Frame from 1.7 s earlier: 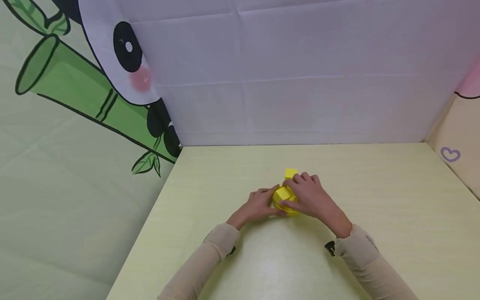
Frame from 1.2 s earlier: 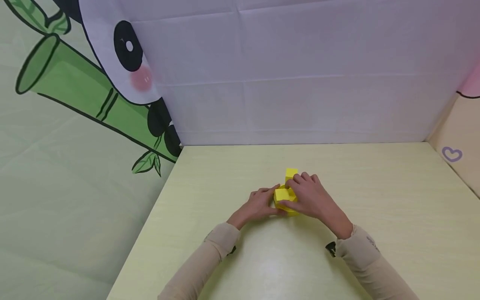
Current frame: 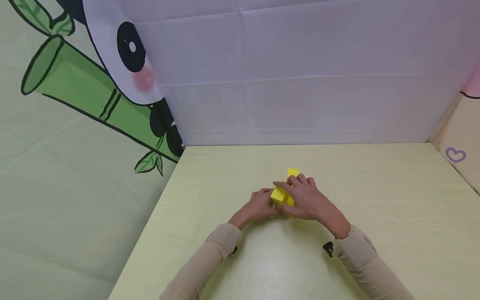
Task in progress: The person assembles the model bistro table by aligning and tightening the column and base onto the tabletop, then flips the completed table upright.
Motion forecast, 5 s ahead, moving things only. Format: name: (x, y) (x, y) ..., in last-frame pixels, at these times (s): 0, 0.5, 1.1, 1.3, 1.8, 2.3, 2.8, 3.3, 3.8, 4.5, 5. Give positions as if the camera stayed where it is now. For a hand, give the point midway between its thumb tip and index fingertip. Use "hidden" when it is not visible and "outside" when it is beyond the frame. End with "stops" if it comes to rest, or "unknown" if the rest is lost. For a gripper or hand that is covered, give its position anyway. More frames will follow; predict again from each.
yellow block table leg: (279, 196) (278, 194) (279, 192) (277, 192) (278, 189) (281, 188) (284, 188) (287, 189) (288, 192) (285, 195) (281, 197)
right hand: (271, 195) (271, 194) (272, 191) (272, 190) (268, 187) (273, 185) (276, 185) (280, 187) (281, 190) (280, 194) (277, 196)

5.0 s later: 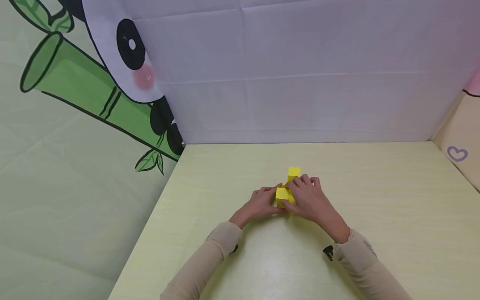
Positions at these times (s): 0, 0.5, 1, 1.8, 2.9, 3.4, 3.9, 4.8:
yellow round model table: (292, 201) (292, 201) (292, 201) (292, 201) (292, 201) (292, 201) (294, 201) (299, 190)
yellow block table leg: (282, 196) (281, 195) (279, 193) (278, 193) (280, 195) (280, 195) (280, 195) (285, 176)
right hand: (278, 195) (277, 195) (273, 194) (271, 191) (311, 176) (299, 208) (297, 209) (303, 197)

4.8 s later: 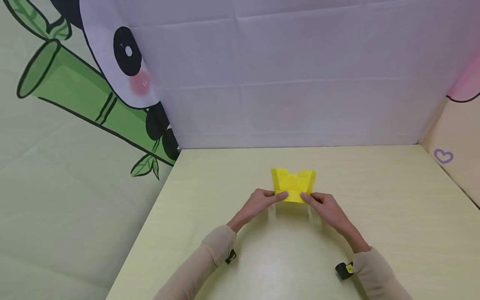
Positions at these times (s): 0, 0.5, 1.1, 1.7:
right hand: (297, 200) (307, 198) (304, 195) (304, 190)

